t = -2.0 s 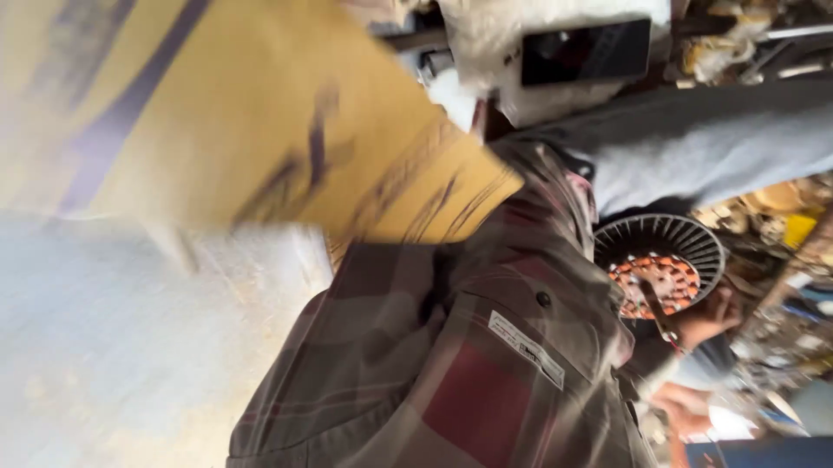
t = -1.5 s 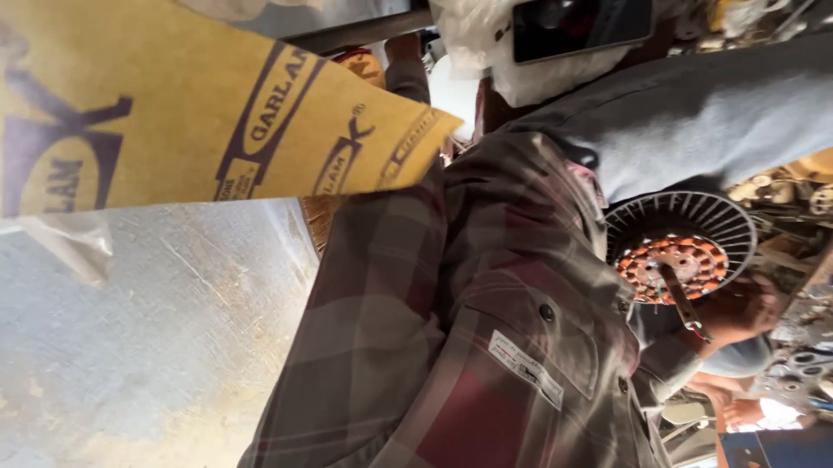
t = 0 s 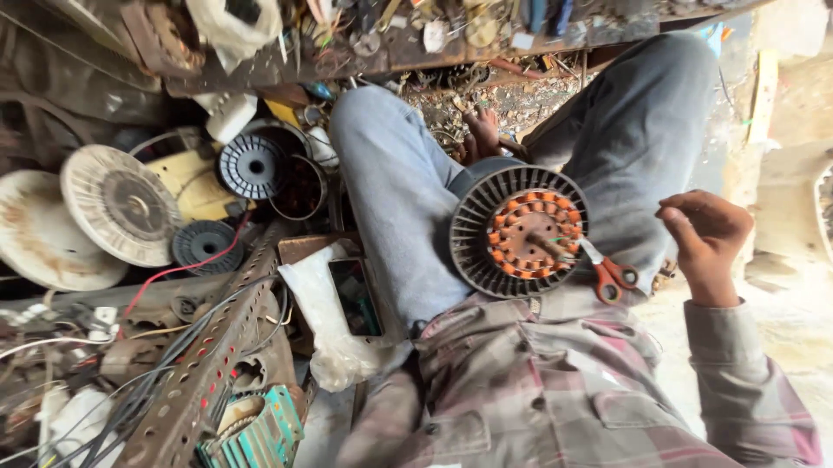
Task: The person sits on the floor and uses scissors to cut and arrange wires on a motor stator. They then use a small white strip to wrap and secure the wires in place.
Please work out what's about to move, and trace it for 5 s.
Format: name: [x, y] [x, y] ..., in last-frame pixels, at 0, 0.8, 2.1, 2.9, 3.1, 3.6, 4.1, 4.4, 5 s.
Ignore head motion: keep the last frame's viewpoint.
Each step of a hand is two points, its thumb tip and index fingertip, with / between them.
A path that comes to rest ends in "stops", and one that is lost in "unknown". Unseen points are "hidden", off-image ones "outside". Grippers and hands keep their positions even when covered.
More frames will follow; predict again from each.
orange-handled scissors: [608, 273] [608, 273] [594, 258] [590, 267] [592, 284] [589, 282] [587, 275] [615, 278] [559, 323]
white insulating sleeve strip: hidden [599, 212] [514, 283] [476, 23] outside outside outside [368, 191] [547, 295]
left hand: [401, 356]/[399, 355] [530, 339]/[535, 328] [503, 294]/[513, 300] [470, 13]/[466, 5] outside [448, 4]/[447, 2] [348, 25]/[355, 13] [365, 204]/[376, 201] [538, 308]/[535, 307]
right hand: [667, 208]/[665, 209] [587, 310]/[601, 277] [591, 266]/[597, 246] [589, 279]/[596, 260] [591, 290]/[601, 276] [586, 292]/[601, 280] [588, 293]/[591, 267] [620, 294]/[610, 263] [567, 346]/[546, 305]

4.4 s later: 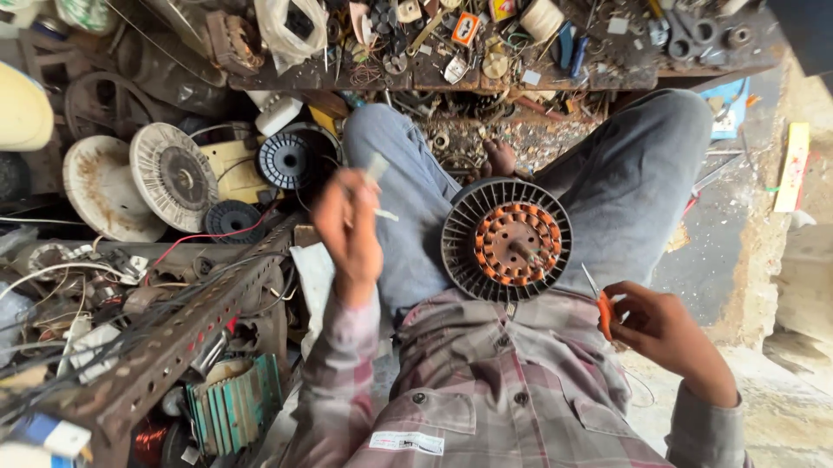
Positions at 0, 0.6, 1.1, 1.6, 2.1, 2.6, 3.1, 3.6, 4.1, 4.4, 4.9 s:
orange-handled scissors: [603, 307] [532, 324] [530, 320] [526, 323] [517, 322] [514, 325] [562, 306] [519, 341] [520, 336] [519, 336] [529, 332]
white insulating sleeve strip: [377, 175] [523, 296] [517, 286] [523, 291] [520, 286] [497, 281] [461, 255] [499, 311] [514, 299] [514, 294] [502, 291]
left hand: [372, 185]/[383, 187] [512, 305]/[511, 307] [506, 292]/[508, 294] [512, 295]/[508, 292] [505, 293]/[502, 294] [491, 294]/[494, 299] [460, 262]/[458, 260] [490, 307]/[488, 313] [501, 304]/[501, 310] [501, 304]/[503, 306] [499, 294]/[503, 297]
right hand: [607, 324]/[601, 293] [540, 355]/[527, 314] [529, 346]/[527, 316] [521, 354]/[519, 315] [511, 350]/[507, 322] [509, 351]/[500, 331] [561, 338]/[546, 326] [517, 362]/[522, 336] [513, 360]/[518, 331] [506, 360]/[509, 335] [529, 359]/[509, 338]

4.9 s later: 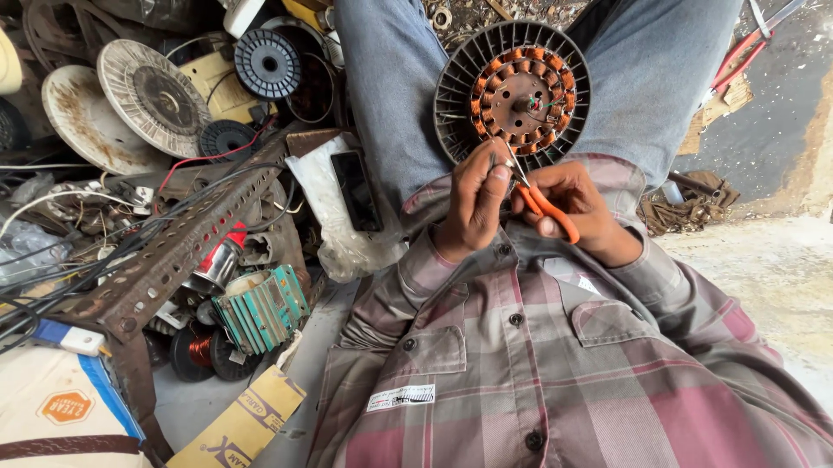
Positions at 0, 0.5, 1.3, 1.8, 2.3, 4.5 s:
orange-handled scissors: [539, 202] [551, 181] [540, 197] [541, 195] [524, 199] [608, 139]
white insulating sleeve strip: [505, 159] [465, 180] [496, 163] [512, 148] [492, 152] hidden
left hand: [501, 161]/[507, 167] [462, 154]/[467, 167] [490, 167]/[494, 172] [494, 157]/[495, 164] [492, 159]/[498, 174] unknown
right hand: [538, 229]/[519, 212] [552, 222]/[563, 223] [522, 226]/[532, 202] [522, 221]/[536, 200] [519, 234]/[513, 214] [633, 150]/[646, 148]

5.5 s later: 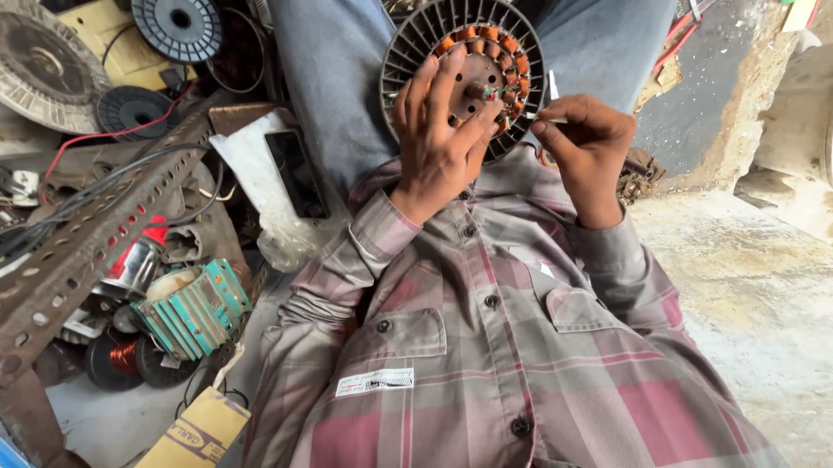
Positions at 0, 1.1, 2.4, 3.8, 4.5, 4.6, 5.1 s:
short white sleeve piece: [538, 118] hidden [501, 97] [484, 92] [494, 95] [496, 96] [503, 98]
left hand: [493, 123]/[495, 104] [489, 105]/[494, 93] [470, 89]/[470, 72] [467, 86]/[469, 60] [473, 88]/[491, 70] [471, 88]/[497, 65] [481, 103]/[485, 85]
right hand: [535, 124]/[541, 117] [504, 136]/[518, 112] [487, 106]/[490, 96] [478, 110]/[486, 86] [483, 123]/[484, 95] [493, 119]/[482, 93] [519, 109]/[520, 102]

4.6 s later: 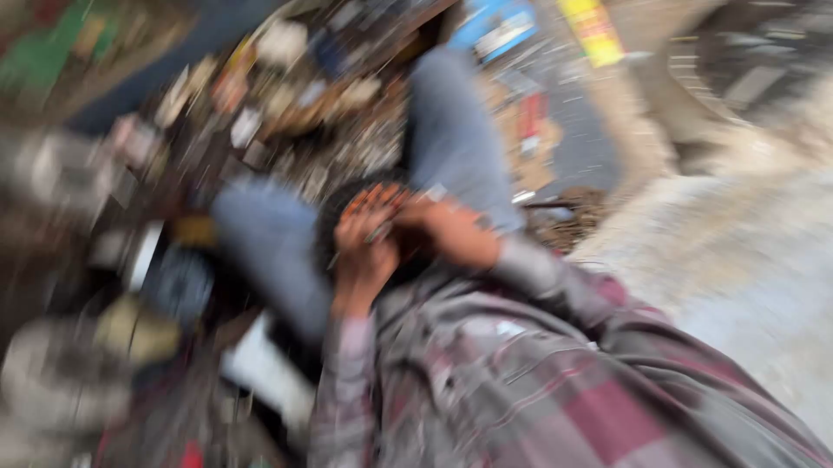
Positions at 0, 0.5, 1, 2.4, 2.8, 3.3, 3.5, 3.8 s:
copper-wound motor stator on black spool: [375, 218] [381, 221] [380, 225] [380, 225] [384, 221] [389, 215] [390, 212] [392, 208]
left hand: [387, 230]/[390, 208] [395, 237]/[385, 225] [402, 243]/[405, 226] [408, 246]/[409, 230] [413, 245]/[418, 228] [427, 234]/[428, 219] [431, 231]/[431, 217] [434, 227]/[433, 215]
right hand: [412, 241]/[395, 229] [428, 224]/[425, 219] [426, 241]/[422, 228] [444, 240]/[438, 228] [448, 233]/[445, 229] [441, 220]/[440, 221] [446, 217]/[444, 218] [447, 211]/[447, 212]

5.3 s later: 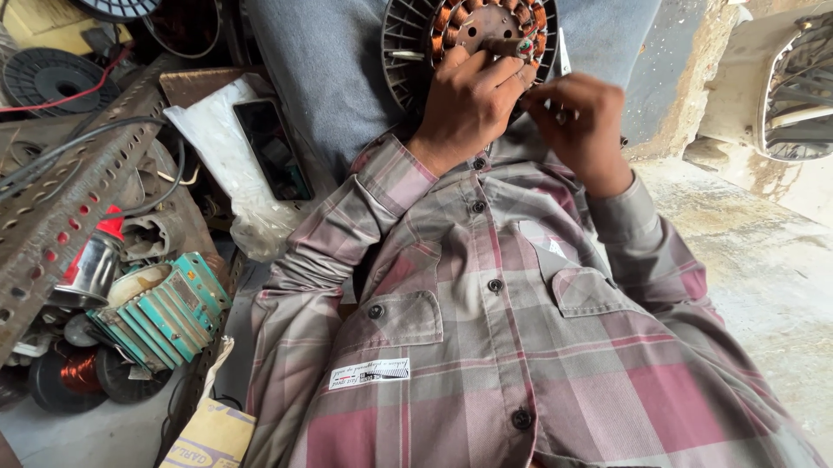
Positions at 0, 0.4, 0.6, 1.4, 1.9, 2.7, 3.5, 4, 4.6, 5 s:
right hand: [530, 96]/[531, 94] [544, 67]/[546, 63] [543, 94]/[547, 76] [545, 88]/[553, 82] [549, 80]/[545, 87] [552, 95]/[553, 92] [559, 92]/[561, 92] [555, 79]/[550, 90] [553, 98]/[552, 94] [562, 83]/[552, 94]

